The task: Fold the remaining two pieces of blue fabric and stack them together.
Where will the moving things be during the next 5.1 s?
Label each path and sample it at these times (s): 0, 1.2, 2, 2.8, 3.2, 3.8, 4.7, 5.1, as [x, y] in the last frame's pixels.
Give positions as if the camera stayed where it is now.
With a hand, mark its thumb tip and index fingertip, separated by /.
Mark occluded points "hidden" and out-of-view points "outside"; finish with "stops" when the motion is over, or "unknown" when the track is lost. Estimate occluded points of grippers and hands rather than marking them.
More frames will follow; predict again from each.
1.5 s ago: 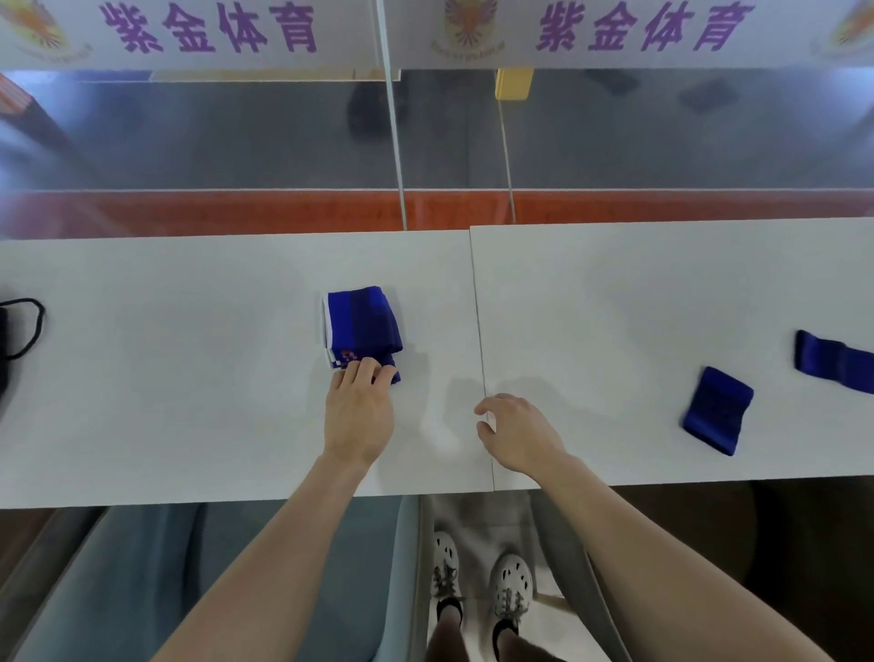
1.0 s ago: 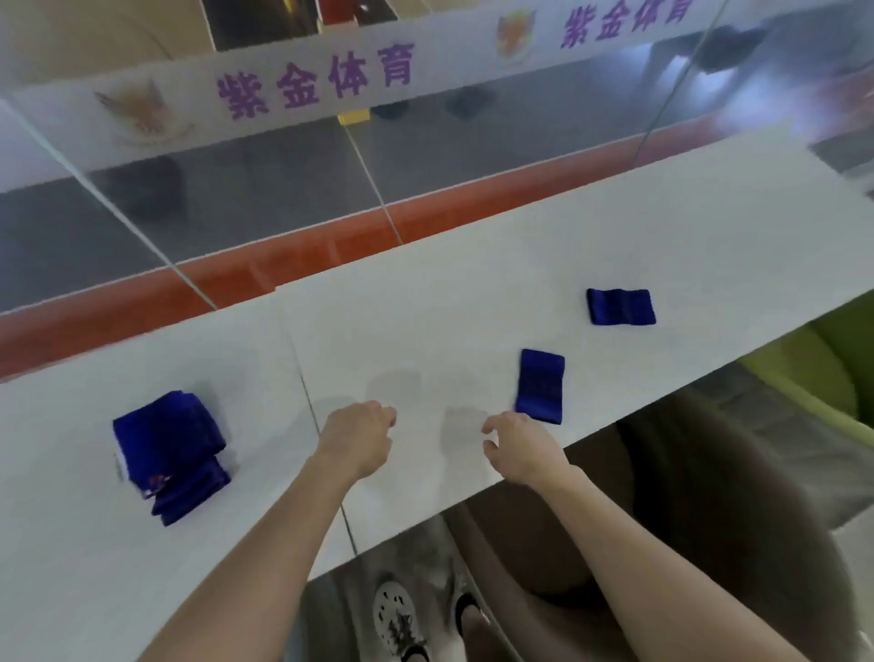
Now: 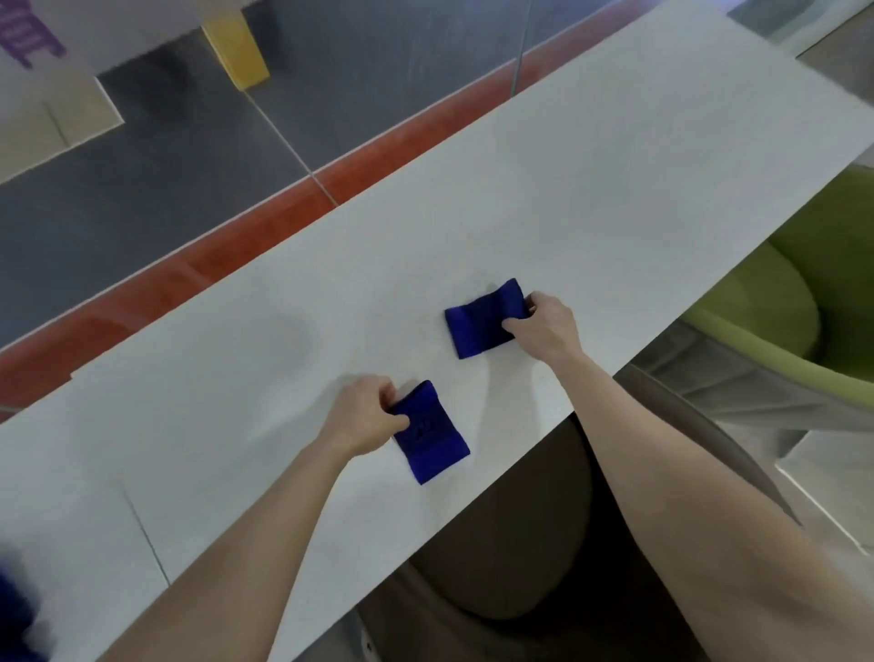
small blue fabric piece: [430, 431] outside outside outside outside outside outside outside
left hand: [401, 420]/[391, 412] outside outside outside outside outside outside outside
right hand: [513, 324]/[521, 319] outside outside outside outside outside outside outside

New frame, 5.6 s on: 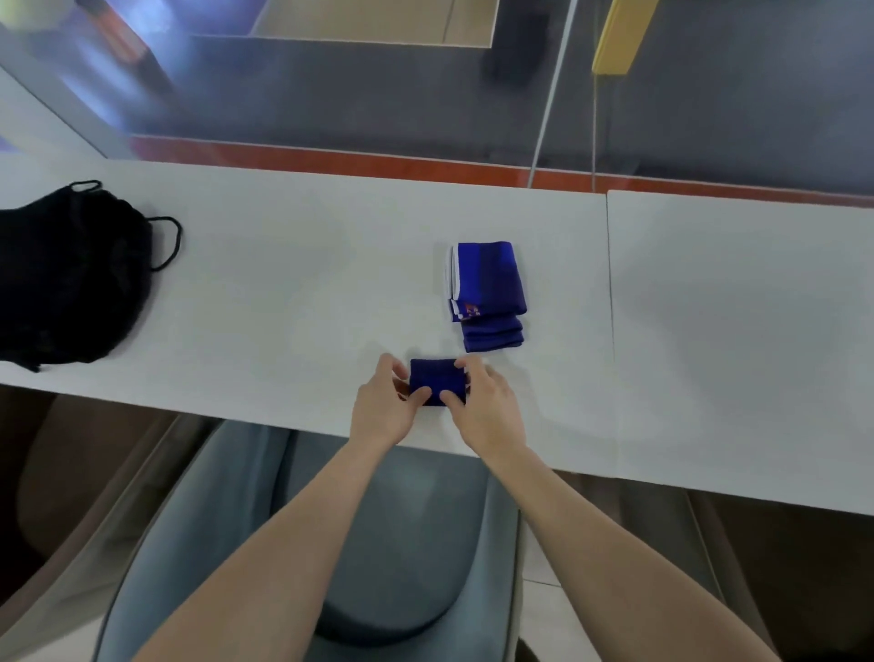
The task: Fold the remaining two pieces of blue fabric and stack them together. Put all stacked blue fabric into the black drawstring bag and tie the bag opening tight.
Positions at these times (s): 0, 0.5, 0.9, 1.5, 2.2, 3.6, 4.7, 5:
small blue fabric piece: [437, 379] [442, 375] [452, 372] [452, 372] [452, 372] [436, 373] [257, 355] hidden
black drawstring bag: [71, 277] [71, 277] [71, 277] [71, 277] outside [250, 322] [211, 332] [207, 332]
left hand: [425, 387]/[405, 379] [416, 394]/[421, 366] [342, 450]/[352, 422] [113, 589]/[134, 544] [94, 329]/[98, 321] [222, 392]/[242, 383] [102, 321]/[113, 249] [120, 347]/[130, 281]
right hand: [446, 394]/[458, 366] [454, 396]/[469, 373] [446, 467]/[464, 446] [266, 561]/[297, 519] [192, 432]/[221, 411] [419, 405]/[448, 363] [259, 373]/[242, 329] [233, 367]/[221, 347]

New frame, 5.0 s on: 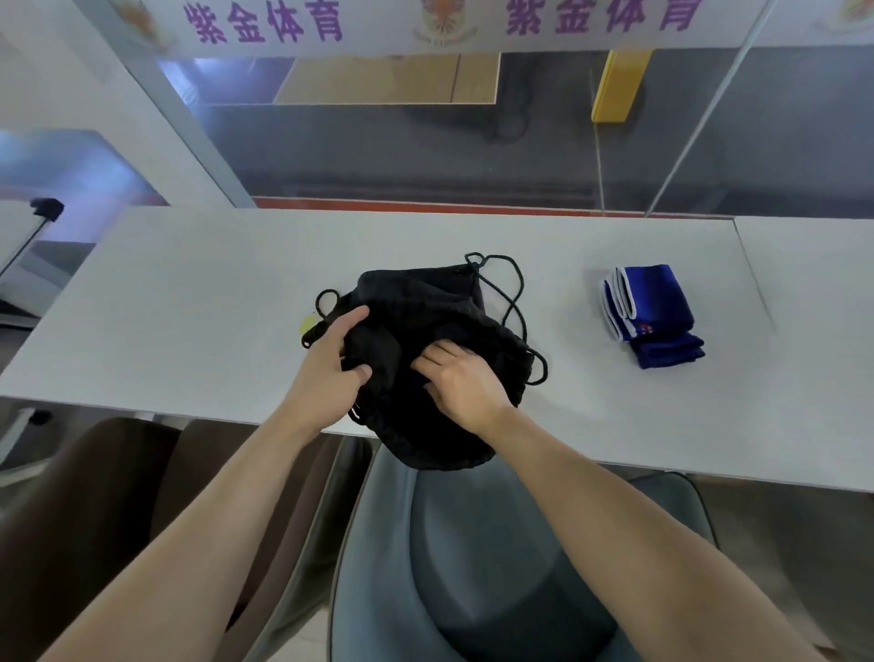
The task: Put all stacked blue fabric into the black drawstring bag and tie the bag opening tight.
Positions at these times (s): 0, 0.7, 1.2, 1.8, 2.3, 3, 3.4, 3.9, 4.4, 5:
small blue fabric piece: hidden hidden hidden hidden hidden [476, 365] [493, 356] [426, 315] [428, 324] [497, 333]
folded blue fabric with white trim: [649, 300] [649, 300] [638, 301] [619, 284] [582, 374] [561, 405] [571, 399] [567, 385] [491, 351] [497, 351]
black drawstring bag: [423, 355] [426, 358] [499, 325] [484, 328] [491, 322] [454, 328] [474, 319] [459, 332] [475, 328] [498, 328]
left hand: [359, 370]/[366, 310] [447, 405]/[420, 321] [476, 382]/[498, 319] [464, 364]/[482, 320] [482, 344]/[494, 337] [480, 378]/[457, 342] [503, 367]/[481, 338] [472, 357]/[431, 340] [451, 339]/[440, 350] [490, 340]/[488, 314]
right hand: [433, 389]/[418, 371] [602, 425]/[593, 416] [667, 295]/[690, 314] [628, 283]/[647, 270] [612, 371]/[600, 357] [582, 393]/[599, 385] [592, 395]/[615, 390] [590, 374]/[587, 358] [513, 330]/[525, 326] [534, 345]/[525, 347]

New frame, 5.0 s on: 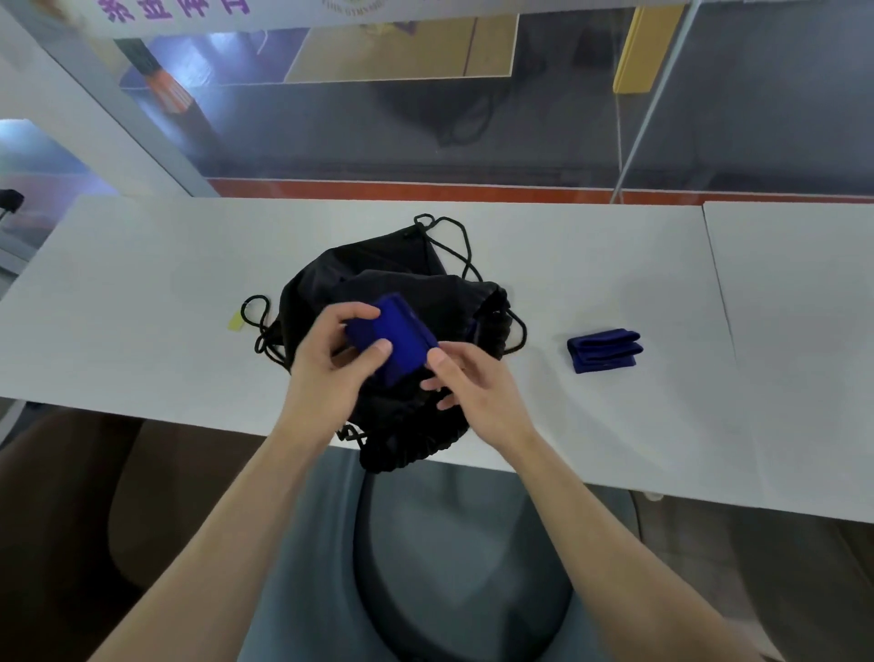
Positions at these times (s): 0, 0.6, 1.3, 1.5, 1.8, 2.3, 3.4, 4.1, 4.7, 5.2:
small blue fabric piece: [393, 338] [495, 400] [423, 396] [405, 395] [405, 395] [405, 395] hidden hidden hidden hidden
folded blue fabric bundle: [604, 351] [604, 351] [604, 351] [604, 351] [597, 343] [580, 409] [447, 321] hidden hidden hidden
black drawstring bag: [391, 334] [395, 332] [386, 331] [385, 333] [397, 330] [399, 330] [388, 325] [390, 330] [381, 333] [351, 301]
left hand: [382, 347]/[378, 319] [388, 361]/[379, 367] [358, 362]/[350, 361] [368, 369]/[377, 344] [382, 362]/[405, 338] [370, 353]/[386, 308] [395, 376]/[415, 304] [349, 427]/[348, 411] [249, 329]/[269, 311] [184, 224]/[191, 216]
right hand: [433, 353]/[431, 353] [508, 406]/[503, 387] [406, 388]/[424, 386] [531, 385]/[537, 375] [622, 325]/[609, 324] [593, 400]/[608, 399] [505, 335]/[530, 275] [500, 384]/[493, 364] [501, 289]/[506, 293] [540, 198]/[525, 198]

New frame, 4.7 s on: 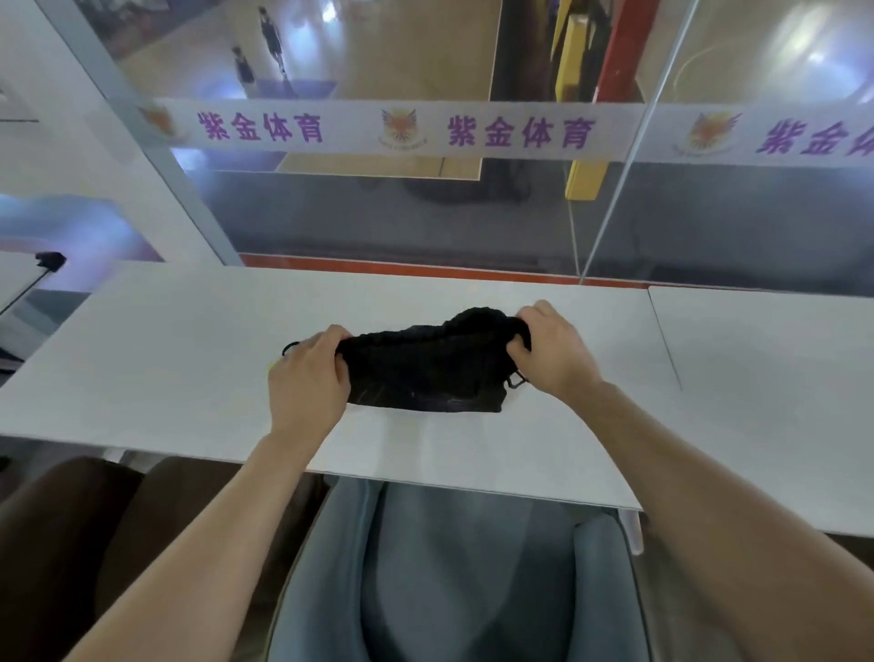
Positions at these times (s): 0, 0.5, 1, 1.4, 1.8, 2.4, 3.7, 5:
black drawstring bag: [429, 364] [422, 335] [422, 390] [421, 395] [404, 411] [406, 410] [403, 412] outside
left hand: [330, 359]/[345, 346] [315, 278]/[316, 274] [320, 290]/[295, 302] [317, 300]/[296, 317] [306, 342]/[271, 329] [230, 300]/[192, 342] [266, 280]/[258, 328] outside
right hand: [516, 334]/[520, 337] [551, 271]/[540, 271] [523, 328]/[559, 312] [580, 371]/[600, 329] [610, 352]/[588, 365] [733, 298]/[731, 347] [561, 291]/[571, 352] outside

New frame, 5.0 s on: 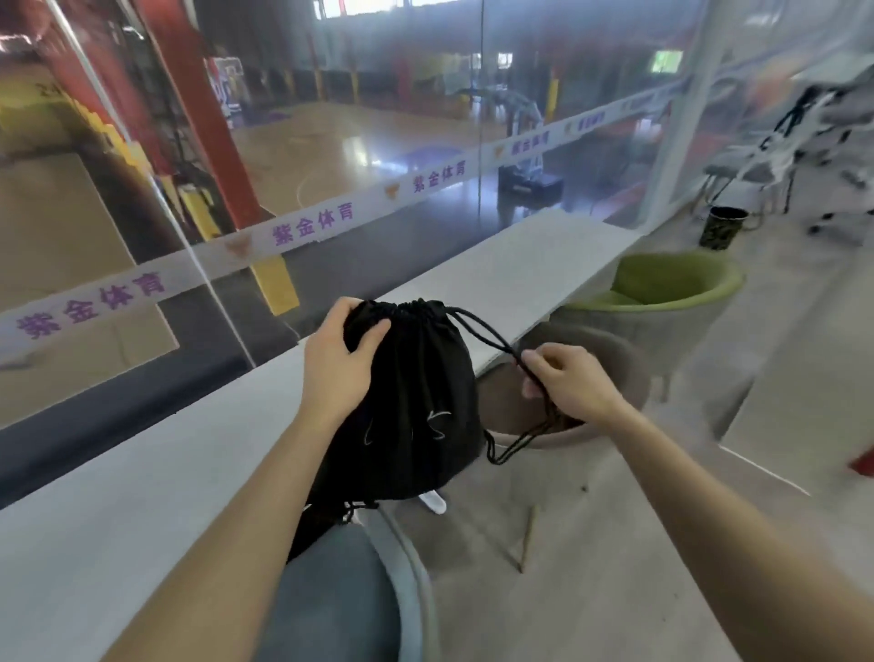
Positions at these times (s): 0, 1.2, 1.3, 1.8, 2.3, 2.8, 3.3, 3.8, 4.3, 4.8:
black drawstring bag: [403, 405] outside outside outside hidden hidden hidden hidden hidden hidden
left hand: [385, 321]/[377, 320] outside outside outside unknown
right hand: [525, 354]/[525, 382] outside outside unknown

